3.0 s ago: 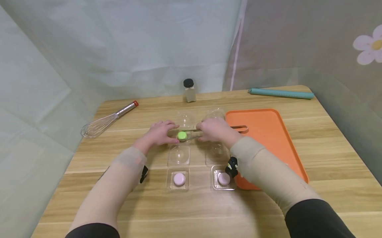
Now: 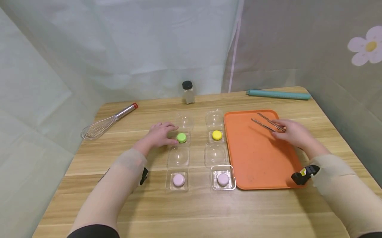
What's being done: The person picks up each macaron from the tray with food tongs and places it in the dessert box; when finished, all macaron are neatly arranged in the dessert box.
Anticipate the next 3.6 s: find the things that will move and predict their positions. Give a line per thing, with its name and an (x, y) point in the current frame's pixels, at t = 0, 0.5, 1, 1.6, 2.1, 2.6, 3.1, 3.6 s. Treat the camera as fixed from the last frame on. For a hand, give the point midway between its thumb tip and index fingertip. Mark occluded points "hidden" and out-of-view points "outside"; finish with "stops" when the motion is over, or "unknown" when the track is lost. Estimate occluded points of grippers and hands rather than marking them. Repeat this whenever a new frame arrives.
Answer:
metal food tongs: (281, 130) (290, 132) (301, 135) (306, 140) (309, 144) stops
right hand: (266, 128) (277, 126) (285, 127) (292, 128) (294, 131) (294, 128) (276, 116) (250, 112)

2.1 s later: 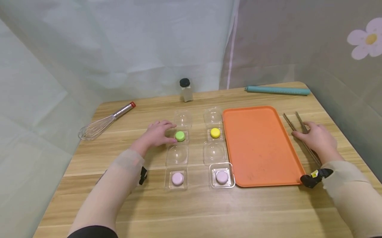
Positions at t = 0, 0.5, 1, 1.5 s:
right hand: (293, 127) (293, 124) (275, 113) (248, 109)

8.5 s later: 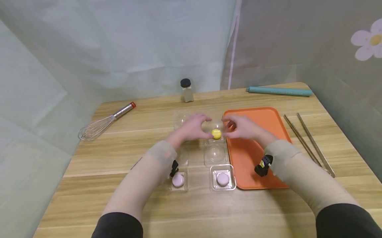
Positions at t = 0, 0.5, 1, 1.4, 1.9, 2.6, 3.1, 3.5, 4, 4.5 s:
left hand: (206, 127) (206, 132) (206, 133) (205, 131) (206, 132) (206, 131) (205, 130) (202, 136) (200, 150) (200, 154)
right hand: (216, 128) (215, 132) (215, 132) (214, 131) (215, 132) (214, 130) (216, 128) (219, 133) (222, 145) (221, 151)

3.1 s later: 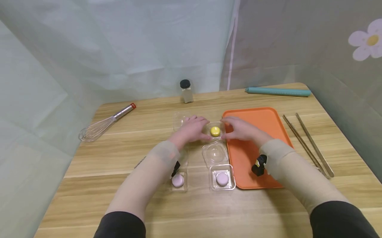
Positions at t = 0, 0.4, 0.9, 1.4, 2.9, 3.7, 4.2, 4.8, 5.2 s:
clear plastic dome lid: (214, 153) (214, 153) (214, 153) (215, 154) (217, 149) (218, 149) (216, 146) (215, 143) (216, 142)
left hand: (204, 130) (202, 136) (200, 150) (200, 154) (205, 148) (206, 150) (203, 147) (199, 142) (202, 146)
right hand: (215, 128) (219, 133) (221, 145) (220, 151) (218, 146) (216, 148) (216, 145) (219, 149) (221, 141)

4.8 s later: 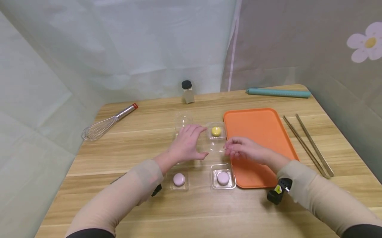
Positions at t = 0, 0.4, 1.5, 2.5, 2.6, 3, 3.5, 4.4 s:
clear plastic dome lid: (216, 142) (217, 142) (217, 147) (219, 152) (219, 154) (220, 161) (222, 171) (222, 172)
left hand: (200, 141) (204, 145) (207, 147) (209, 153) (209, 155) (210, 162) (210, 171) (211, 175)
right hand: (220, 149) (222, 140) (221, 143) (220, 154) (220, 157) (222, 163) (222, 173) (222, 177)

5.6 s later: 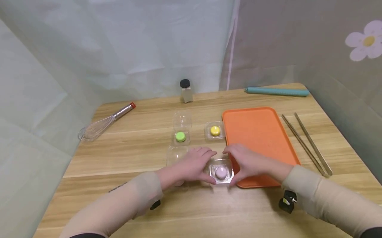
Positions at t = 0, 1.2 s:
left hand: (210, 167) (166, 123)
right hand: (220, 170) (190, 120)

